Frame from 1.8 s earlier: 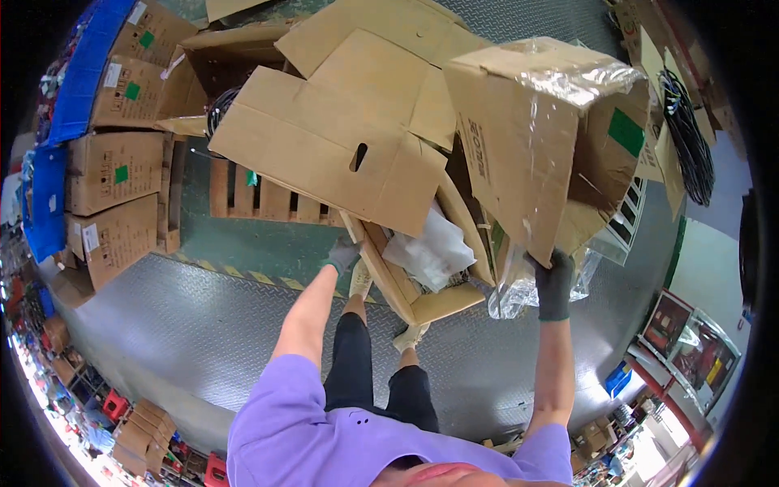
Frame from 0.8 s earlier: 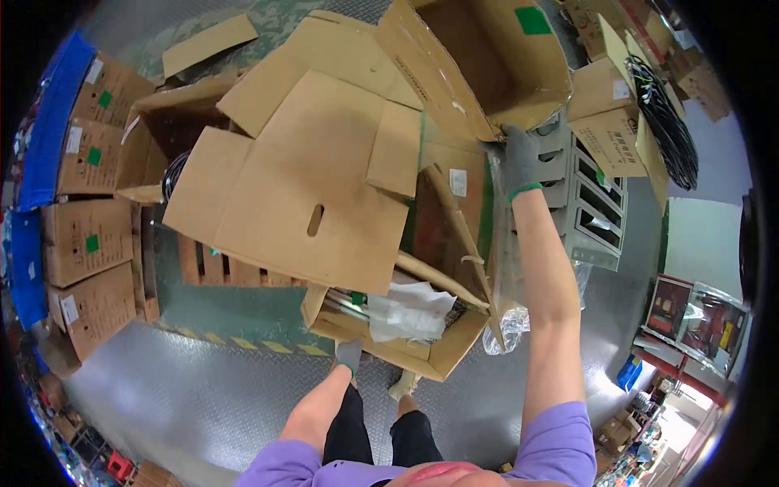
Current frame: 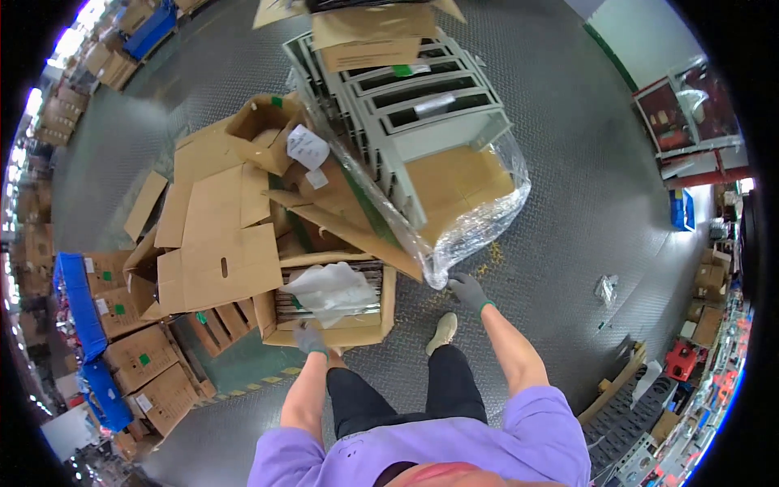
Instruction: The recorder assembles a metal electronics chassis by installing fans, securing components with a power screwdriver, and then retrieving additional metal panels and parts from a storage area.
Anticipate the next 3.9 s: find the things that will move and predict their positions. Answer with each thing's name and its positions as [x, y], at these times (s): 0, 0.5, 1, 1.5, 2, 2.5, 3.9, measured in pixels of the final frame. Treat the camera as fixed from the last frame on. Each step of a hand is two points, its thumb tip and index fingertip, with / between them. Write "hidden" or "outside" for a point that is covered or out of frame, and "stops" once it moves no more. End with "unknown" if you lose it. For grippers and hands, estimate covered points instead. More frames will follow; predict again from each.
grey L-shaped metal panel: [436, 146] [436, 146] [422, 148] [442, 170] [448, 165] [466, 162] [460, 200]
grey L-shaped metal panel: [426, 116] [426, 116] [426, 116] [426, 116] [427, 111] [468, 127] [613, 117]
clear plastic stretch wrap: [475, 231] [475, 231] [475, 231] [475, 231] [477, 237] [472, 248] [466, 218]
left hand: [307, 321]/[302, 318] [403, 216]/[388, 214] [426, 248]/[416, 251] [435, 241]/[433, 239] [442, 267]/[438, 267] [441, 275]/[439, 278] [467, 243]/[438, 229]
right hand: [449, 281]/[448, 279] [543, 272]/[541, 275] [504, 151]/[500, 152] [471, 92]/[474, 98] [460, 76]/[453, 83] [492, 95]/[489, 104] [665, 111]/[664, 118]

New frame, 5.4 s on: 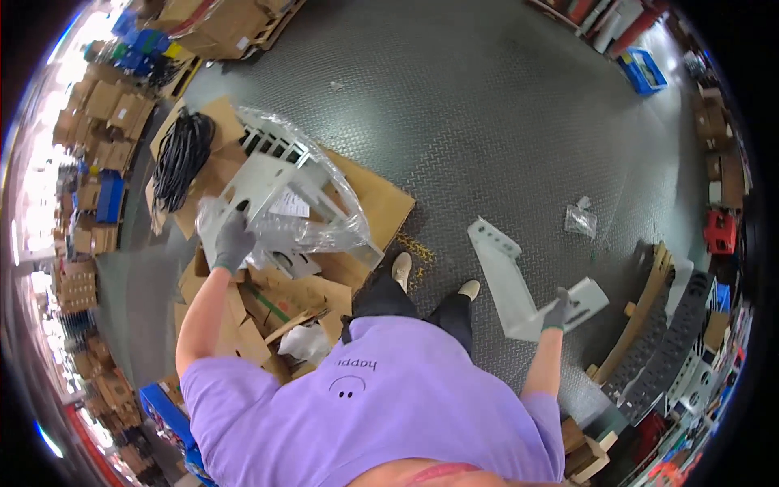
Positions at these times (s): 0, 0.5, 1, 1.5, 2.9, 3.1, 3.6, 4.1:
grey L-shaped metal panel: [278, 195] [305, 210] [321, 221] [289, 218] [555, 229] [587, 261] [579, 339] [548, 364]
grey L-shaped metal panel: [514, 290] [468, 220] [466, 212] stops
clear plastic stretch wrap: [304, 234] [342, 227] [350, 248] [348, 236] [355, 187] stops
left hand: [246, 232]/[245, 219] [265, 268]/[259, 267] [283, 276]/[276, 275] [244, 283]/[239, 273] [554, 230]/[551, 233] [592, 271]/[588, 271] [594, 336]/[587, 338] [532, 216]/[528, 209]
right hand: [561, 289]/[563, 286] [475, 257]/[481, 257] [388, 230]/[385, 231] [385, 219]/[393, 215] [502, 308]/[502, 297] [567, 322]/[570, 324] [590, 361]/[591, 361] [557, 354]/[554, 357]

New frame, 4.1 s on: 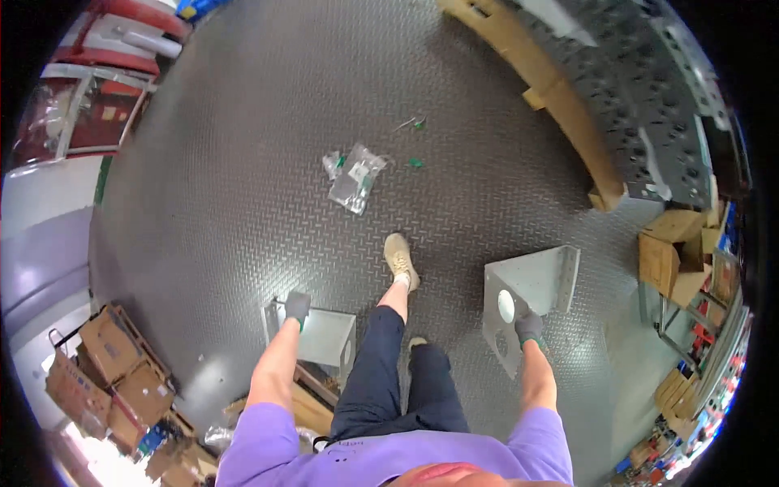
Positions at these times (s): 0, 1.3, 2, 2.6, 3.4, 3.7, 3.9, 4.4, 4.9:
grey L-shaped metal panel: [527, 289] [497, 317] stops
bunch of plastic bags and scraps: [355, 178] [366, 161] [363, 213] [373, 212] [353, 273] [358, 366] [370, 408] [359, 481] outside
left hand: [296, 305]/[290, 302] [363, 170]/[351, 165] [365, 209]/[360, 205] [370, 207]/[372, 207] [349, 264]/[348, 259] [337, 356]/[342, 348] [352, 400]/[353, 394] outside/[358, 486] outside
right hand: [509, 304]/[513, 303] [374, 163]/[377, 150] [366, 210]/[358, 197] [378, 198]/[371, 184] [359, 257]/[358, 255] [358, 328]/[359, 326] [365, 371]/[368, 364] [354, 444]/[358, 438] [317, 477]/[305, 469]

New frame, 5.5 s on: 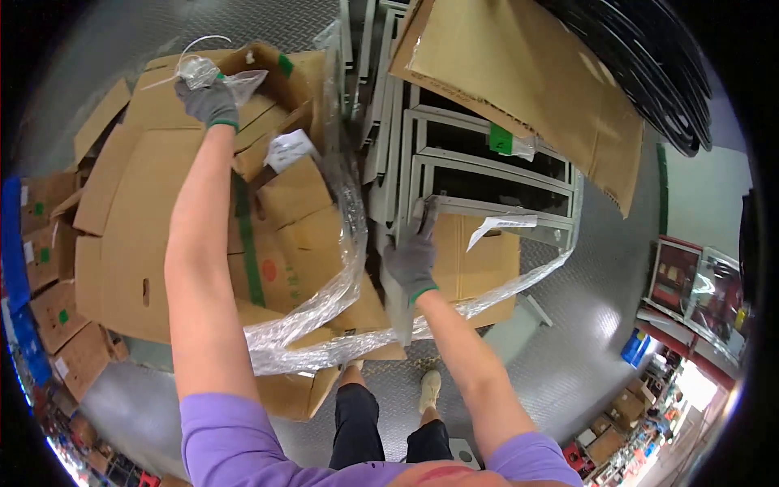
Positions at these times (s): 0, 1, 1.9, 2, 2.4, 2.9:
bunch of plastic bags and scraps: [213, 77] [255, 74] [299, 127] [299, 127] hidden hidden
left hand: [215, 68]/[190, 78] [258, 87]/[234, 85] [320, 330]/[323, 325] [362, 366]/[362, 358] [485, 399]/[484, 397] [498, 402]/[506, 391]
right hand: [395, 235]/[431, 199] [397, 237]/[426, 202] [449, 335]/[458, 316] [460, 374]/[459, 367] [436, 460]/[432, 457] [442, 472]/[437, 471]

